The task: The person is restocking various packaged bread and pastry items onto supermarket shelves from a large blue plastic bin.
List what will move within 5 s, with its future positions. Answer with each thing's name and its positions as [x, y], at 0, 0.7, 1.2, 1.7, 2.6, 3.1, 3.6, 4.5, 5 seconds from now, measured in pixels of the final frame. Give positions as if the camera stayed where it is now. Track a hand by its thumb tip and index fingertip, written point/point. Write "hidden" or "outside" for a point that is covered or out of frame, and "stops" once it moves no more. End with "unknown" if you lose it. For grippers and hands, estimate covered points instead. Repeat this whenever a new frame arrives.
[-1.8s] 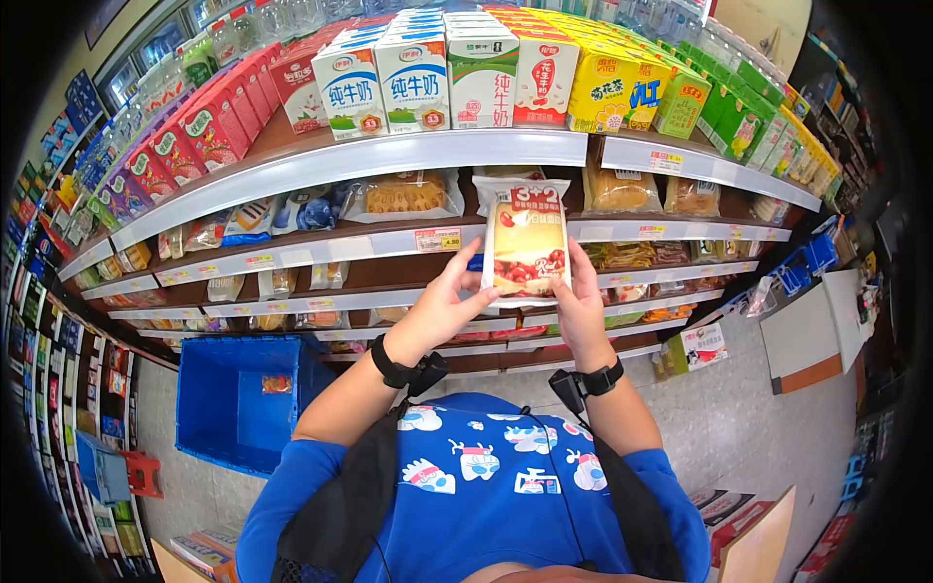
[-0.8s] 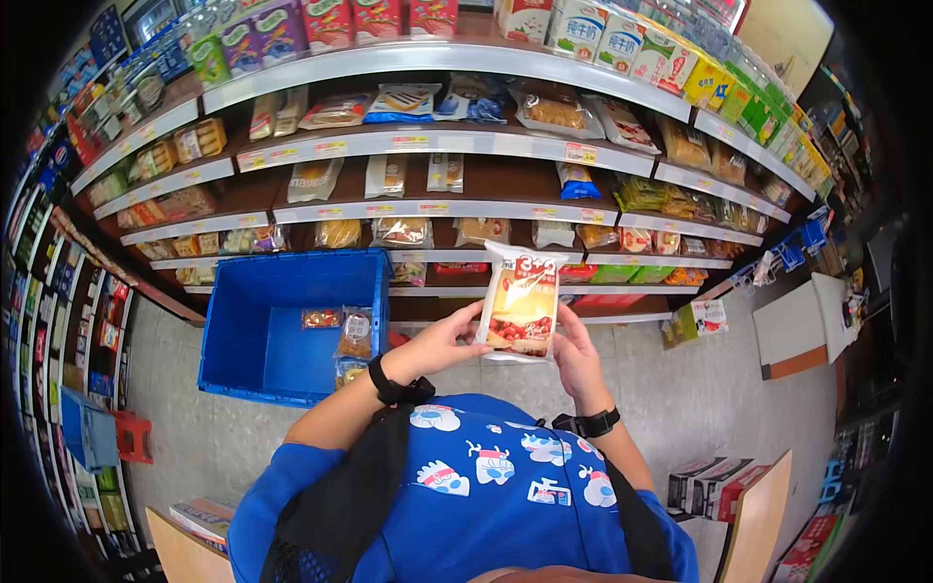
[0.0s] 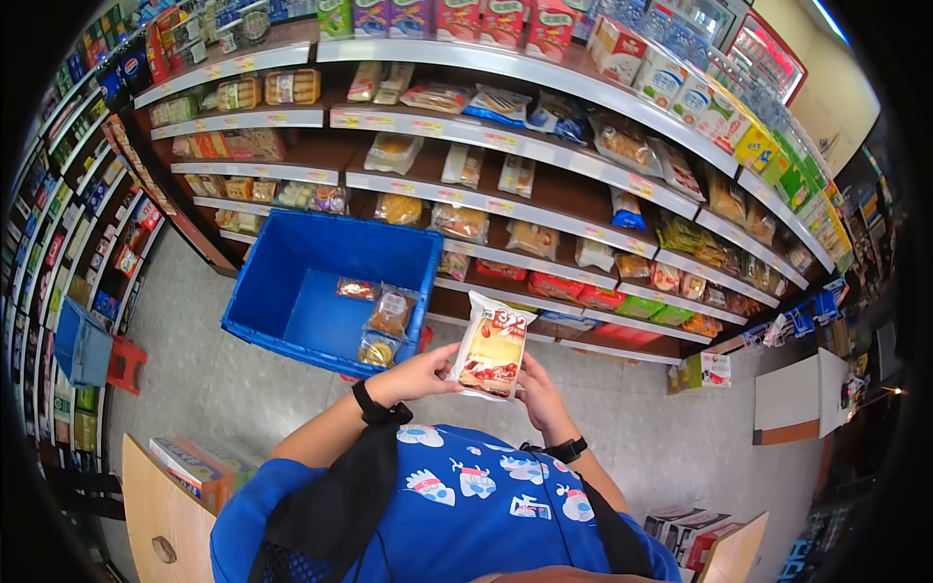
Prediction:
red and white 3+2 cake packet: [493, 348] [325, 279] [330, 317] [343, 311] [342, 320] stops
left hand: [461, 389]/[465, 344] [297, 301]/[307, 276] [314, 334]/[318, 318] [332, 323]/[329, 314] [269, 303]/[278, 292] [314, 333]/[318, 315] [404, 387]/[407, 358] [445, 323]/[443, 303] [433, 268]/[431, 255]
right hand: [519, 374]/[519, 351] [334, 286]/[333, 283] [333, 313]/[339, 315] [342, 313]/[348, 313] [362, 304]/[362, 296] [425, 365]/[424, 352] [561, 436]/[559, 422] [586, 374]/[583, 365] [554, 286]/[549, 280]

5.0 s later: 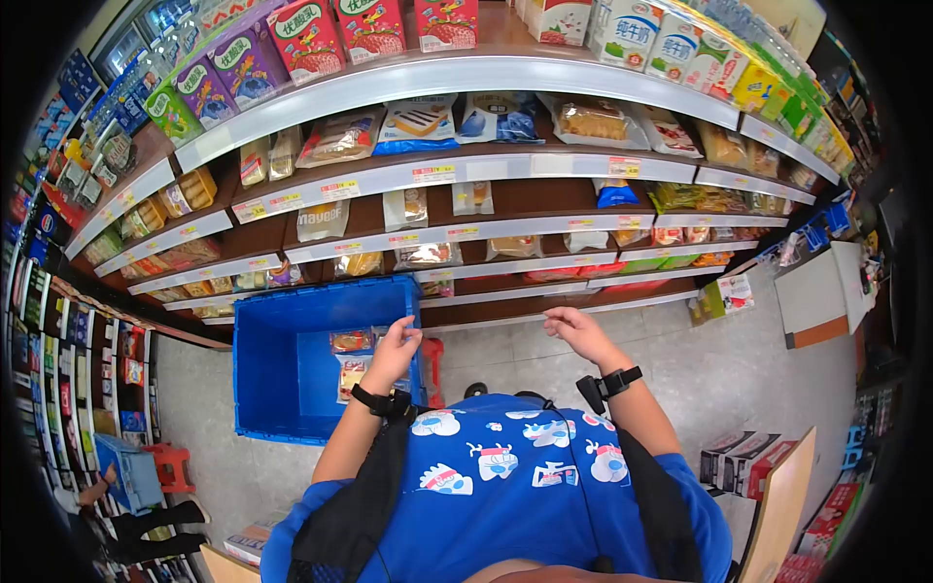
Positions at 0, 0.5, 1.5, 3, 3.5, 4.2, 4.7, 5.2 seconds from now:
long toast packet with white stripe and purple label: [405, 208] [405, 208] [415, 221] [427, 217] [426, 250] [475, 323] [536, 410] [481, 455]
left hand: [419, 337]/[412, 319] [393, 271]/[389, 258] [396, 222]/[398, 223] [421, 223]/[411, 222] [422, 293]/[408, 282] [456, 379]/[439, 351] [505, 452]/[503, 423] [451, 489]/[450, 463]
right hand: [555, 324]/[548, 314] [513, 252]/[504, 254] [443, 208]/[437, 213] [448, 185]/[420, 202] [447, 206]/[417, 225] [507, 299]/[476, 297] [574, 397]/[541, 387] [515, 450]/[479, 437]

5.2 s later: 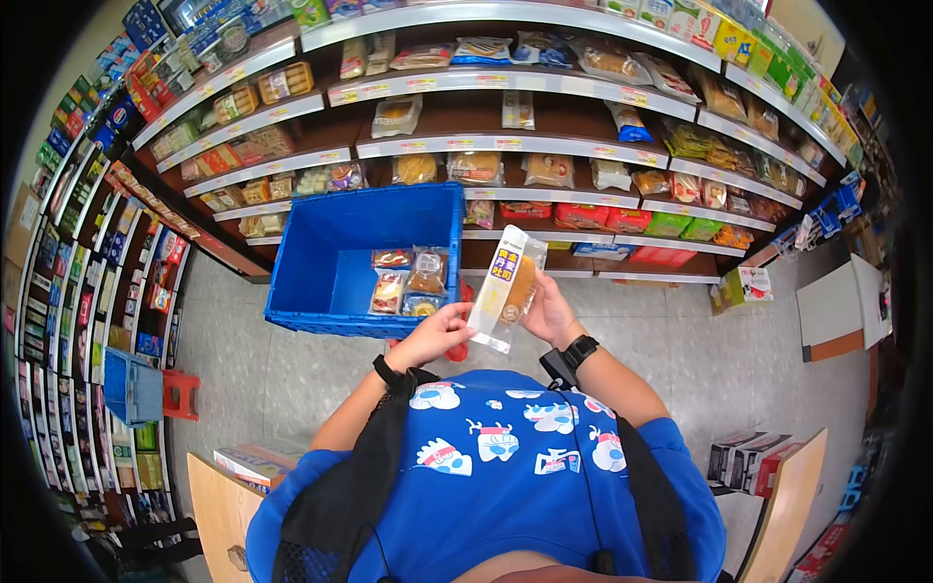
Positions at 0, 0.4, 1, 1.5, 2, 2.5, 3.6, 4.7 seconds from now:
long toast packet with white stripe and purple label: [507, 289] [358, 305] [313, 280] [315, 263] [329, 268] [346, 265] stops
left hand: [473, 330]/[475, 310] [331, 347]/[338, 327] [288, 319]/[295, 305] [286, 273]/[293, 266] [311, 257]/[312, 264] [335, 257]/[334, 268] [254, 255]/[263, 249] [306, 288]/[318, 282]
right hand: [540, 267]/[507, 263] [364, 285]/[348, 285] [312, 259]/[305, 263] [317, 244]/[315, 252] [329, 251]/[331, 258] [347, 254]/[358, 259] [337, 248]/[338, 241] [434, 309]/[431, 300]

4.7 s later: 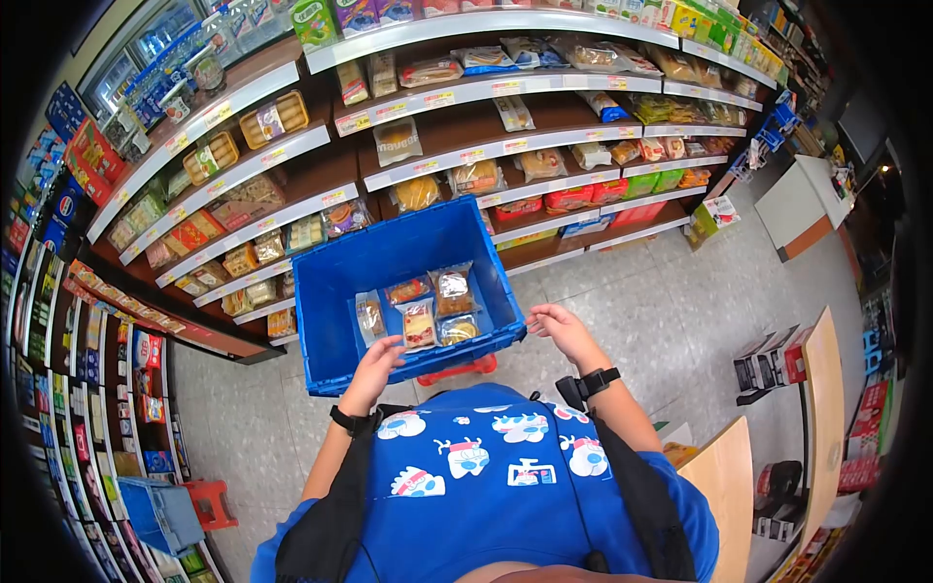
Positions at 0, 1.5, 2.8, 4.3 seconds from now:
left hand: [398, 348]/[402, 338] [517, 269]/[519, 262] [529, 186]/[525, 185] [523, 164]/[516, 167]
right hand: [541, 318]/[530, 312] [637, 262]/[628, 259] [638, 196]/[631, 196] [560, 162]/[558, 165]

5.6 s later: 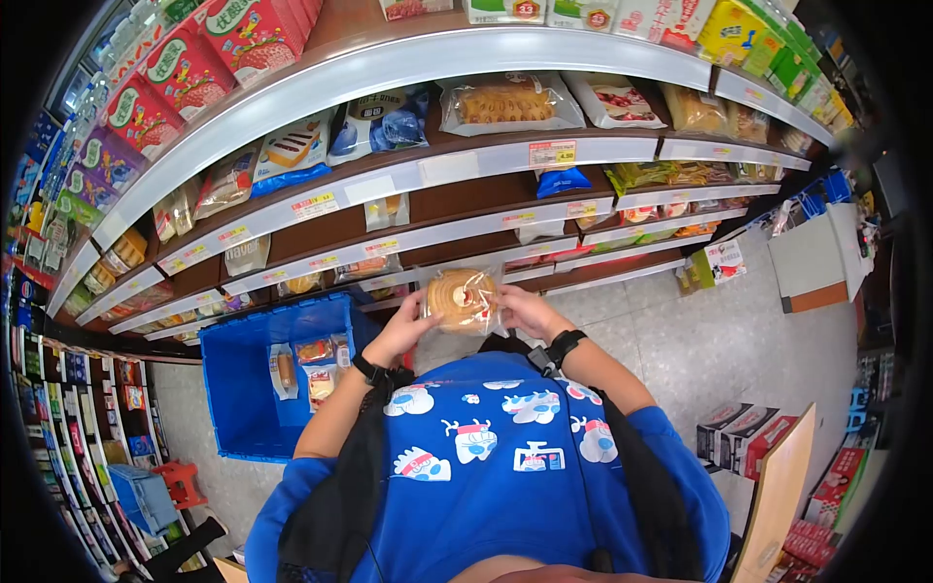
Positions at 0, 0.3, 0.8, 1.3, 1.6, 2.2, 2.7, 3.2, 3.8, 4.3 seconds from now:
round swirl bread in clear wrapper: [462, 299] [482, 336] [558, 426] [510, 475] [419, 495] [300, 511] [292, 512] [252, 489] [180, 452] [189, 432]
left hand: [441, 315]/[435, 293] [452, 343]/[450, 316] [518, 416]/[511, 384] [471, 451]/[467, 422] [400, 465]/[396, 435] [307, 482]/[308, 457] [299, 489]/[299, 465] [267, 467]/[270, 445] [208, 435]/[218, 427] [221, 418]/[232, 415]
right hand: [496, 297]/[485, 291] [514, 326]/[502, 314] [579, 396]/[565, 381] [542, 432]/[529, 416] [467, 445]/[458, 429] [357, 474]/[355, 458] [347, 471]/[346, 456] [309, 452]/[310, 439] [237, 438]/[245, 427] [247, 409]/[255, 414]

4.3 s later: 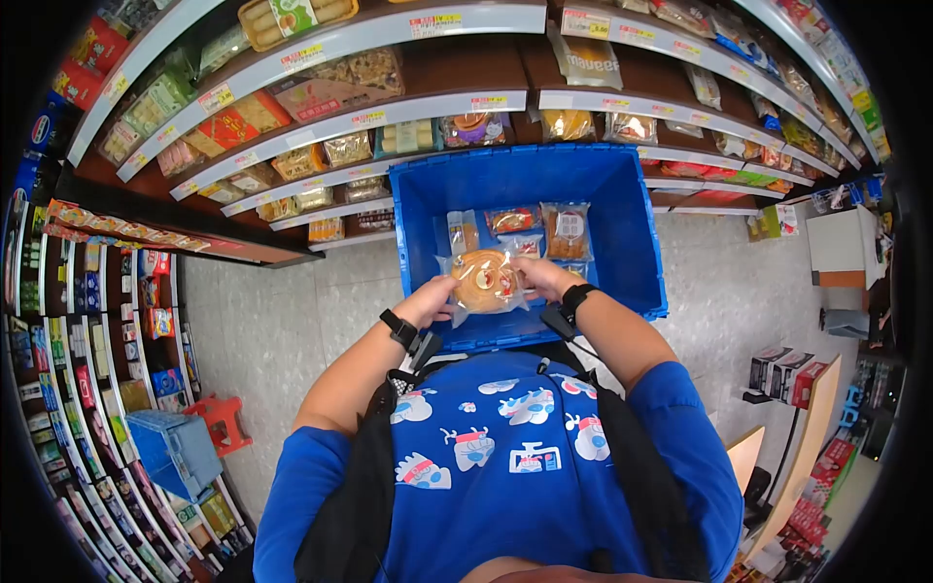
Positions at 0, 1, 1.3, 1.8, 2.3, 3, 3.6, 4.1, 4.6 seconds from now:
red and white 3+2 cake packet: [522, 248] [522, 248] [522, 248] [522, 248] [518, 260] [516, 263] [522, 264] [511, 249] [482, 273]
left hand: [460, 279]/[456, 280] [467, 266]/[466, 280] [462, 277]/[458, 290] [473, 256]/[455, 254] [509, 254]/[496, 250] [507, 255]/[494, 256] [510, 257]/[500, 252] [497, 245]/[487, 228] [453, 299]/[426, 253]
right hand: [511, 261]/[505, 272] [489, 280]/[489, 286] [487, 277]/[486, 283] [525, 252]/[524, 262] [535, 254]/[537, 255] [531, 253]/[537, 252] [536, 257]/[531, 255] [534, 246]/[531, 240] [522, 278]/[512, 251]

